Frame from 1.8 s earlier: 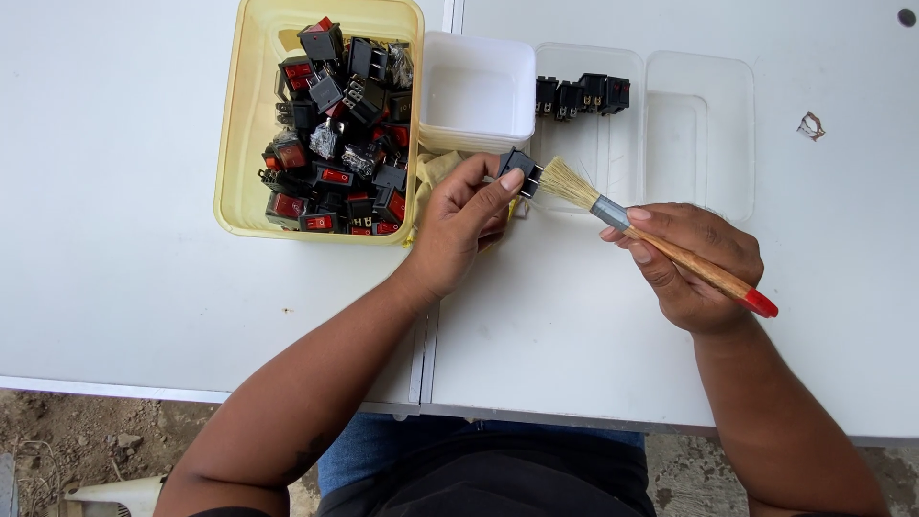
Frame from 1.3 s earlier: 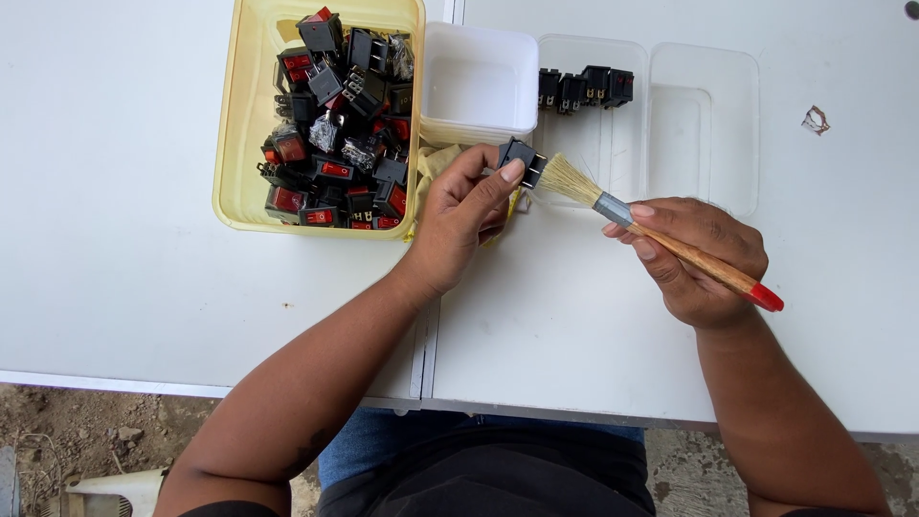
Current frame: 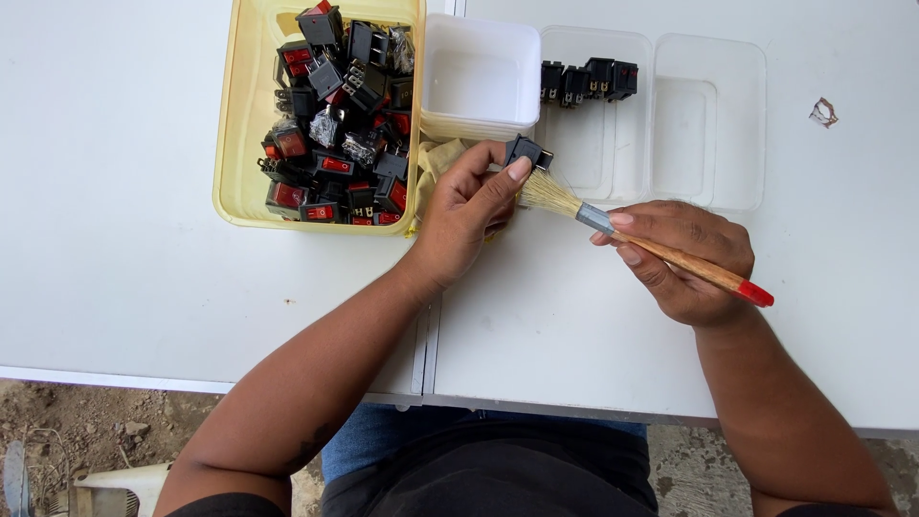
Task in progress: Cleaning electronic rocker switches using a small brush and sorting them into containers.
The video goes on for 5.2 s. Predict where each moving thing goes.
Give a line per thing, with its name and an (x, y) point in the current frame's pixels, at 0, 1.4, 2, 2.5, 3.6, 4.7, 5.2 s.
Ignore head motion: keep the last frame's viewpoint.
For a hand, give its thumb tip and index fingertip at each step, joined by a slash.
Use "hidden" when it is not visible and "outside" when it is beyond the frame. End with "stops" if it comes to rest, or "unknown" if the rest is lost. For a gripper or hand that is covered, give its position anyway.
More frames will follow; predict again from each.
wooden brush with red tip: (645, 243) (654, 233) (663, 230) (674, 222) (637, 260) (645, 248) (637, 265)
left hand: (520, 166)/(513, 183) (514, 156)/(490, 186) (517, 165)/(502, 187) (522, 167)/(511, 186) (516, 164)/(505, 179) stops
right hand: (628, 241)/(620, 223) (639, 233)/(635, 213) (647, 230)/(643, 210) (661, 222)/(661, 200) (617, 259)/(612, 239) (625, 248)/(620, 228) (615, 261)/(610, 248)

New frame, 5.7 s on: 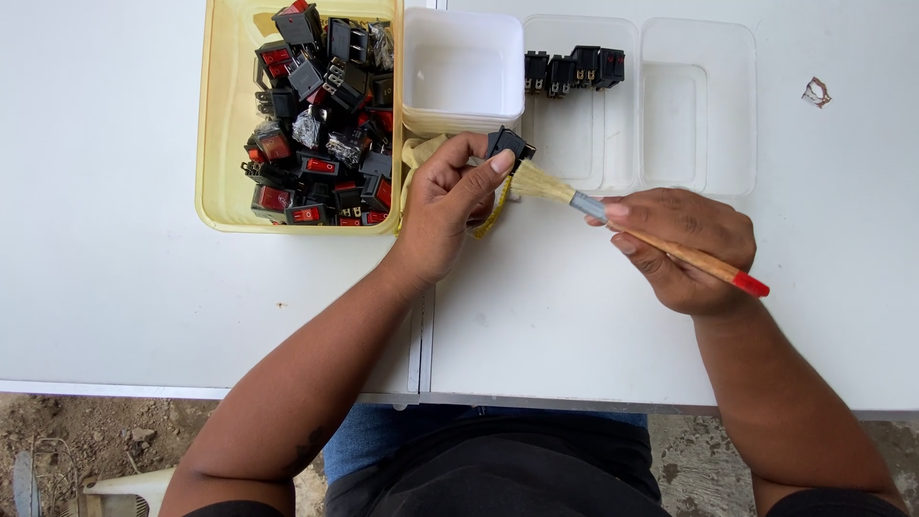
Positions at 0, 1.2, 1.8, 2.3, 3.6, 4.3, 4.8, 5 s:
wooden brush with red tip: (640, 233) (623, 259) (652, 215) (673, 194) (662, 211) (643, 235) (651, 216) (633, 250)
left hand: (505, 160)/(505, 160) (505, 157)/(503, 158) (504, 160)/(505, 159) (503, 159)/(493, 176) (508, 158)/(495, 175) (507, 161)/(498, 175) (509, 162)/(500, 176) (509, 159)/(508, 163)
right hand: (615, 235)/(609, 215) (597, 261)/(585, 245) (629, 221)/(625, 194) (659, 199)/(661, 174) (641, 210)/(643, 187) (625, 236)/(621, 213) (635, 213)/(635, 195) (611, 250)/(605, 231)

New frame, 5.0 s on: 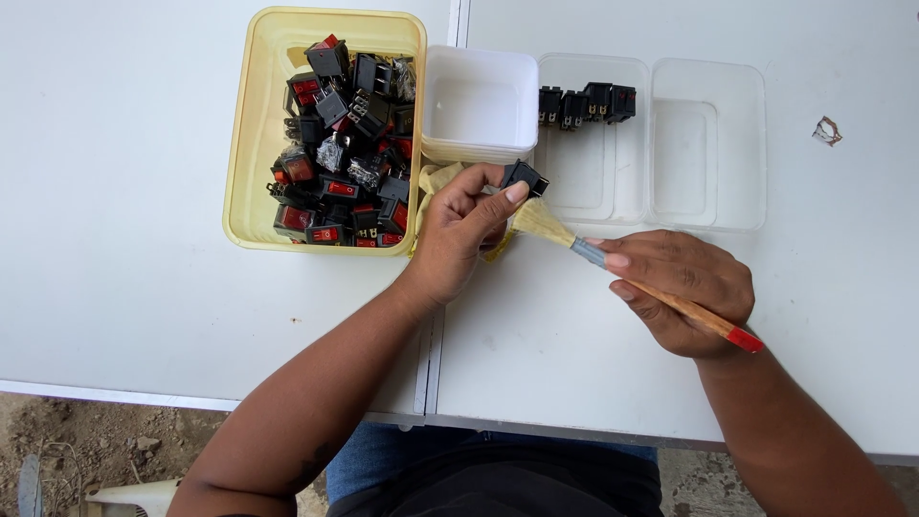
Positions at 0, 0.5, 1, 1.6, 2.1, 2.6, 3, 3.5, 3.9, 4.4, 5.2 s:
wooden brush with red tip: (639, 280) (656, 251) (610, 295) (631, 272) (634, 271) (634, 269) (648, 252) (644, 252) (643, 260) (639, 250) (661, 233)
left hand: (519, 189)/(518, 192) (520, 189)/(520, 191) (513, 190)/(518, 193) (514, 190)/(503, 206) (515, 190)/(498, 208) (514, 189)/(503, 205) (516, 192)/(496, 208) (516, 191)/(502, 208) (517, 192)/(503, 208) (503, 178)/(485, 206) (509, 185)/(498, 207)
right hand: (617, 279)/(612, 260) (638, 257)/(629, 235) (587, 298)/(577, 286) (613, 272)/(607, 253) (617, 273)/(611, 255) (617, 271)/(607, 255) (636, 254)/(632, 233) (628, 257)/(622, 236) (629, 266)/(622, 243) (616, 253)/(613, 230) (647, 237)/(646, 210)

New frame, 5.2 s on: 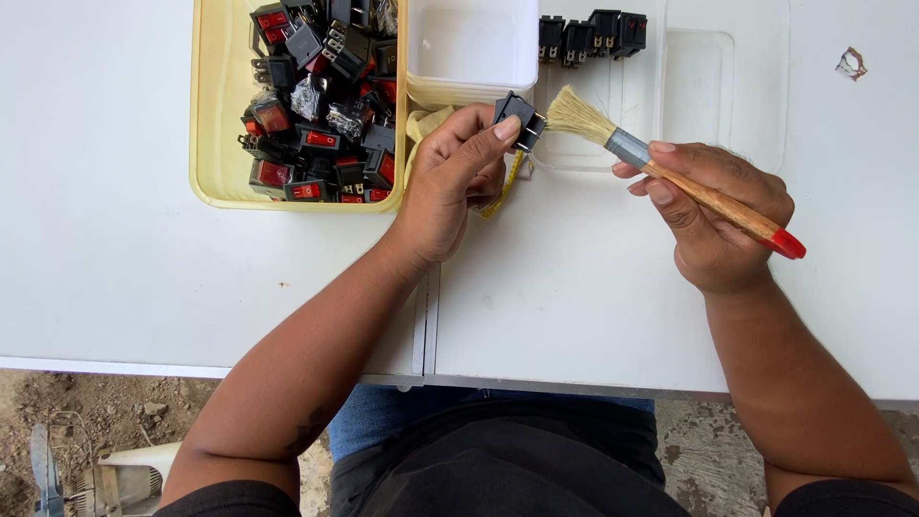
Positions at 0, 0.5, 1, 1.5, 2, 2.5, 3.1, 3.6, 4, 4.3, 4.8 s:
wooden brush with red tip: (675, 178) (677, 174) (668, 194) (673, 183) (673, 193) (668, 194) (671, 185) (644, 220) (667, 203) (649, 208) (632, 248)
left hand: (508, 127)/(496, 153) (507, 123)/(493, 156) (494, 113)/(491, 144) (513, 128)/(501, 155) (513, 129)/(501, 154) (509, 123)/(481, 158) (506, 121)/(491, 156) (509, 123)/(495, 154) (512, 124)/(496, 153) stops
right hand: (659, 183)/(659, 153) (658, 179)/(656, 143) (644, 194)/(645, 170) (650, 182)/(650, 158) (647, 193)/(647, 168) (645, 193)/(647, 169) (650, 186)/(650, 159) (620, 216)/(615, 195) (639, 198)/(636, 176) (623, 208)/(620, 184) (610, 257)/(600, 228)

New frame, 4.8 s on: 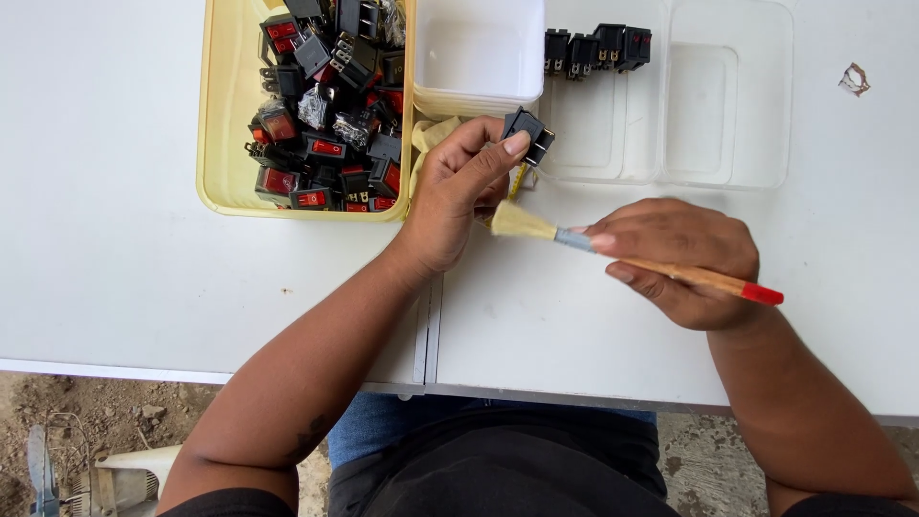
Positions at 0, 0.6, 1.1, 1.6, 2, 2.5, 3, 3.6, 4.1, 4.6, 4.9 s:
wooden brush with red tip: (636, 260) (711, 162) (692, 188) (654, 237) (667, 218) (648, 237) (628, 262) (682, 208) (705, 181) (660, 221) (714, 219)
right hand: (614, 269)/(604, 239) (694, 168)/(699, 134) (671, 188)/(675, 158) (635, 239)/(629, 214) (639, 217)/(639, 191) (626, 241)/(617, 219) (603, 267)/(594, 245) (666, 213)/(668, 182) (691, 186)/(691, 151) (633, 225)/(628, 199) (701, 226)/(695, 191)

